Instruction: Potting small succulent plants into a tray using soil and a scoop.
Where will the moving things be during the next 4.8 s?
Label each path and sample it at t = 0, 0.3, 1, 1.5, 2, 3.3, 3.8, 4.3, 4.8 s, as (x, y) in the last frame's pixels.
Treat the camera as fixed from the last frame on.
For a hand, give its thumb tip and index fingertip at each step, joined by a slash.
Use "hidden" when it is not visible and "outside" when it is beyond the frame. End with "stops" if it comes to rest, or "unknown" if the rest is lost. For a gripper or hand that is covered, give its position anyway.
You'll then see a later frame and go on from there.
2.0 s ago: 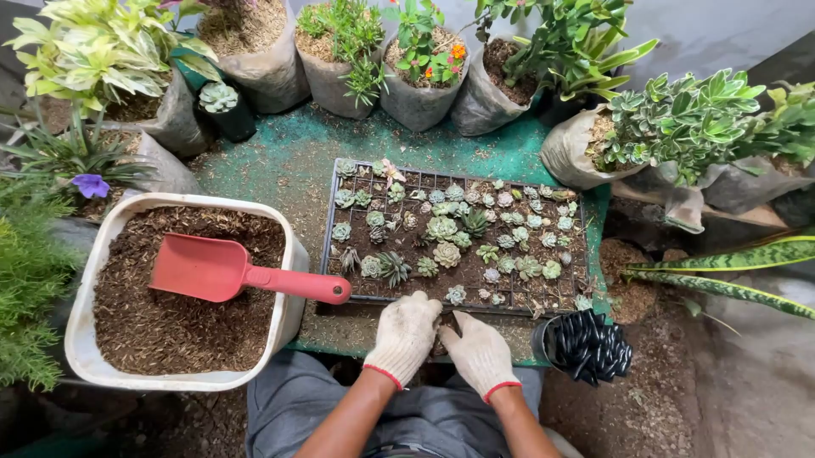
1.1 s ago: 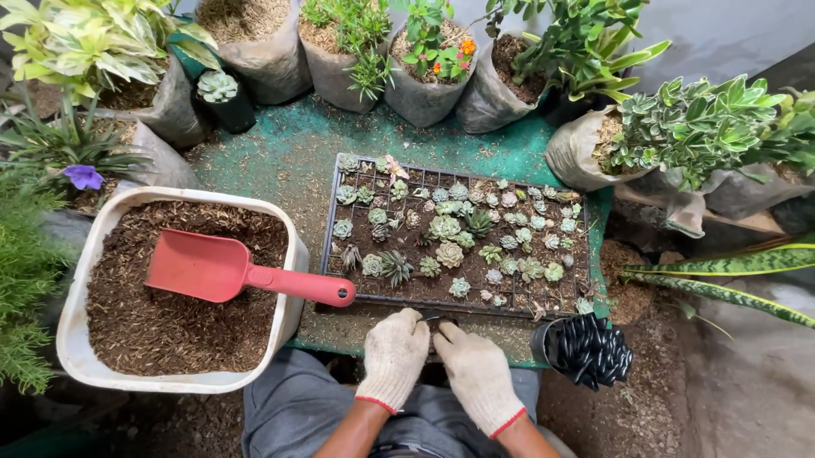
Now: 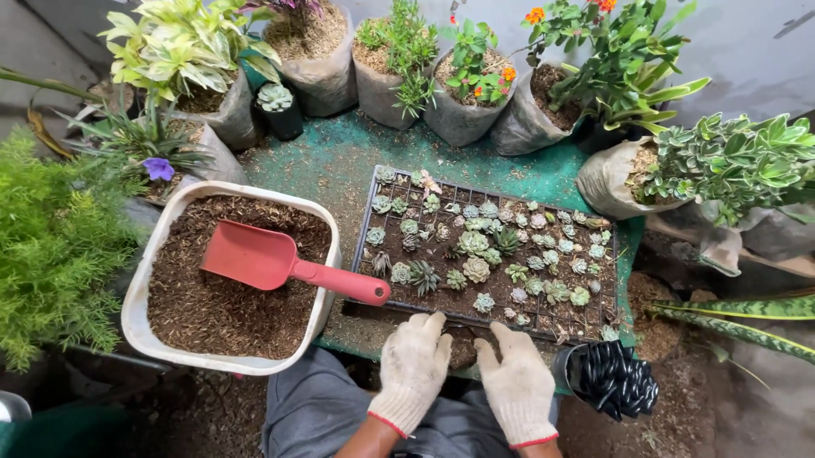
red plastic scoop: (278, 262) (278, 262) (278, 262) (265, 265) (304, 310) (350, 295) (523, 369) (515, 374) (513, 373)
left hand: (447, 338)/(439, 325) (439, 337)/(438, 340) (448, 328)/(435, 335) (254, 330)/(242, 307) (222, 295)/(224, 261) (259, 275)/(258, 244) (427, 338)/(431, 319) (422, 371)/(429, 364) (433, 359)/(447, 333)
right hand: (482, 343)/(493, 325) (474, 341)/(473, 336) (471, 320)/(482, 297) (319, 318)/(324, 296) (335, 335)/(361, 326) (393, 350)/(392, 306) (565, 421)/(560, 386) (561, 421)/(547, 389) (562, 418)/(548, 386)

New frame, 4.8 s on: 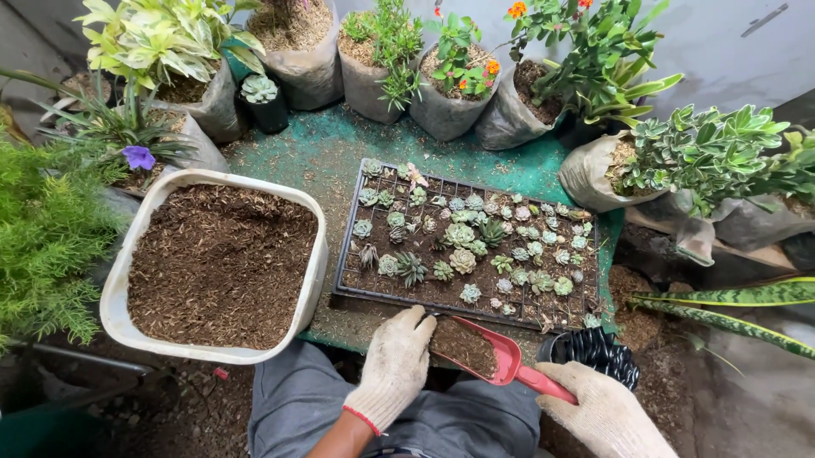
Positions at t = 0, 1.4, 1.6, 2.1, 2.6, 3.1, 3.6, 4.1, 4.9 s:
red plastic scoop: (497, 358) (448, 296) (302, 277) (263, 271) stops
left hand: (418, 346)/(432, 320) (401, 332)/(417, 319) (407, 335)/(399, 342) (399, 333)/(403, 316) (437, 336)/(417, 320) (426, 321)/(422, 323) (422, 327)/(422, 322) (429, 316)/(428, 322) (427, 317)/(421, 323)
right hand: (543, 399)/(531, 369) (498, 353)/(488, 309) (357, 315)/(353, 289) (419, 262)/(425, 231) (455, 333)/(457, 318) (439, 322)/(445, 329) (436, 322)/(447, 325) (445, 317)/(449, 333) (457, 335)/(458, 324)

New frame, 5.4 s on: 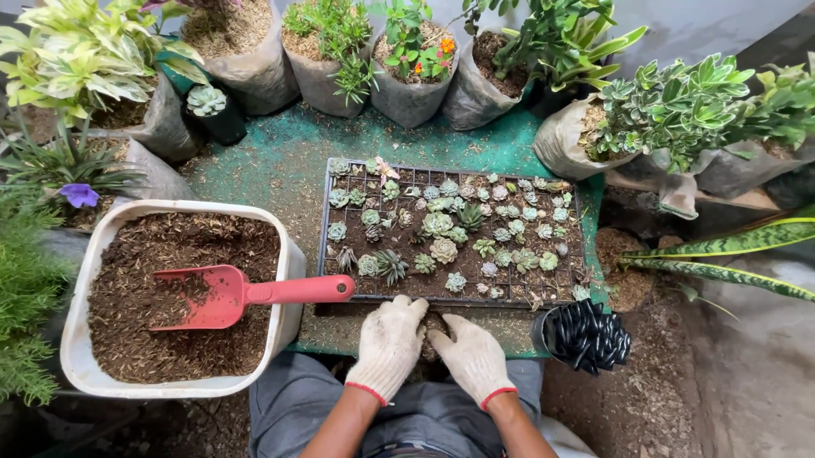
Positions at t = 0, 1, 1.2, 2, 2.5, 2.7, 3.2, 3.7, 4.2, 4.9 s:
right hand: (432, 331)/(440, 321) (434, 337)/(450, 316) (441, 330)/(443, 346) (435, 334)/(450, 317) (433, 326)/(436, 334) (434, 327)/(432, 317) (436, 325)/(441, 336) (434, 325)/(430, 312) (424, 328)/(433, 316) (429, 323)/(438, 313)

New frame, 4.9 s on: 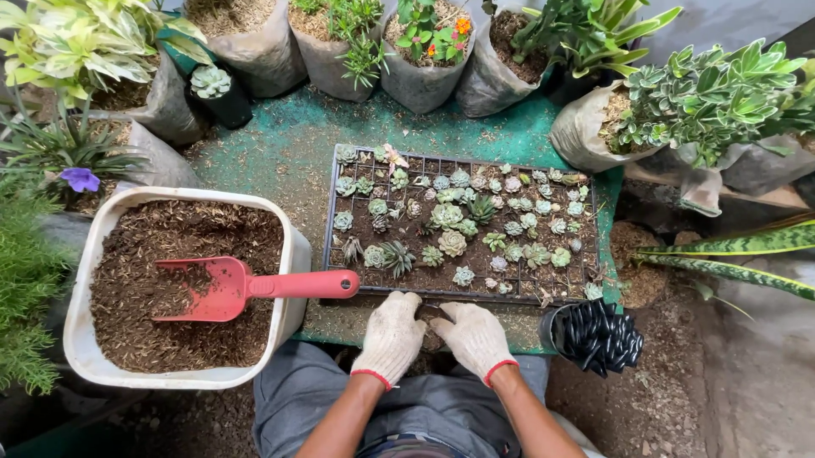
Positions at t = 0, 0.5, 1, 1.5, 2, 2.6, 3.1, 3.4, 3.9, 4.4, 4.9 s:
red plastic scoop: (236, 288) (236, 288) (236, 288) (236, 288) (236, 288) (236, 288) (236, 287) (245, 279) (259, 302) (282, 294) (438, 295)
left hand: (414, 324)/(415, 314) (421, 313)/(419, 296) (413, 317)/(420, 314) (411, 321)/(412, 315) (417, 333)/(414, 330) (415, 314)/(410, 319) (260, 366)/(254, 352) (166, 334)/(151, 306) (173, 299)/(179, 279) (150, 297)/(139, 262) (315, 312)/(316, 273)
right hand: (434, 318)/(443, 307) (437, 318)/(448, 302) (438, 309)/(442, 318) (442, 318)/(446, 304) (443, 326)/(441, 327) (446, 312)/(447, 300) (294, 315)/(300, 298) (302, 320)/(309, 288) (299, 335)/(319, 330) (328, 351)/(327, 309) (496, 356)/(486, 311)

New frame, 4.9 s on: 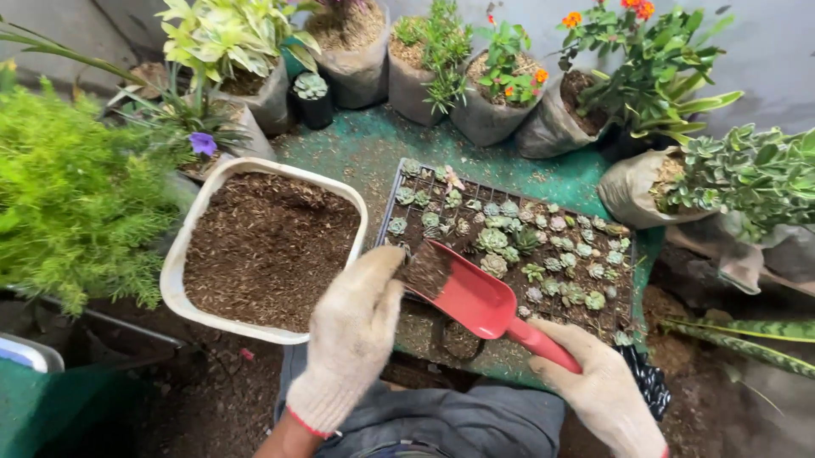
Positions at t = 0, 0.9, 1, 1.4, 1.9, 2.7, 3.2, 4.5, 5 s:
red plastic scoop: (484, 303) (521, 360) (523, 360) (362, 268) (304, 267) stops
left hand: (392, 284)/(398, 251) (456, 319)/(463, 305) (454, 320)/(460, 304) (445, 321)/(443, 321) (450, 325)/(439, 313) (456, 322)/(450, 308) (454, 317)/(451, 320) (457, 327)/(450, 330) (447, 324)/(447, 305)
right hand: (535, 366)/(529, 324) (592, 419)/(581, 376) (602, 429)/(584, 375) (423, 323)/(416, 286) (483, 314)/(490, 304) (469, 325)/(478, 318) (470, 321)/(470, 319) (482, 327)/(472, 329) (503, 334)/(505, 316)

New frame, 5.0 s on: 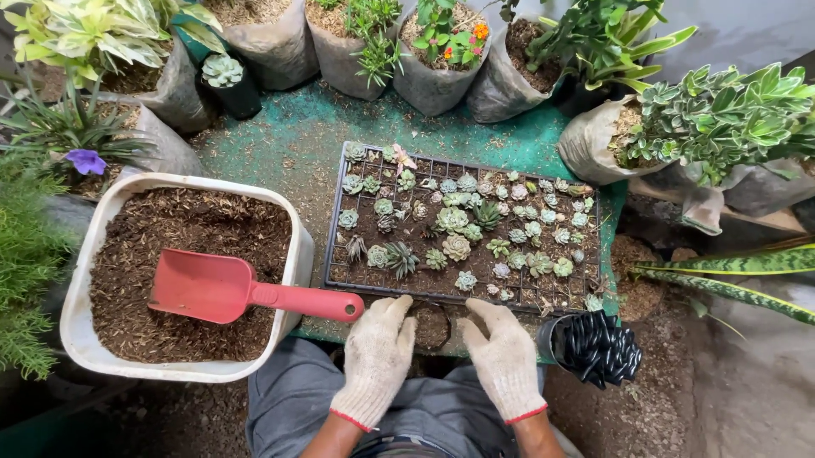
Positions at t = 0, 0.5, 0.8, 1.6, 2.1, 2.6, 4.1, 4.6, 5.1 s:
pale green rosette succulent: (456, 247) (456, 247) (456, 247) (456, 247) (453, 246) (452, 248) (449, 322) (433, 329) (431, 325)
left hand: (410, 320)/(408, 300) (414, 319)/(412, 301) (415, 315)/(418, 294) (425, 332)/(410, 290) (389, 341)/(383, 310) (394, 349)/(392, 316) (424, 346)/(415, 303) stops
right hand: (468, 324)/(470, 302) (429, 322)/(441, 309) (433, 312)/(445, 317) (453, 314)/(443, 306) (487, 249)/(451, 225) (471, 241)/(453, 234) (452, 340)/(449, 303) (445, 329)/(445, 328) (430, 343)/(448, 332)

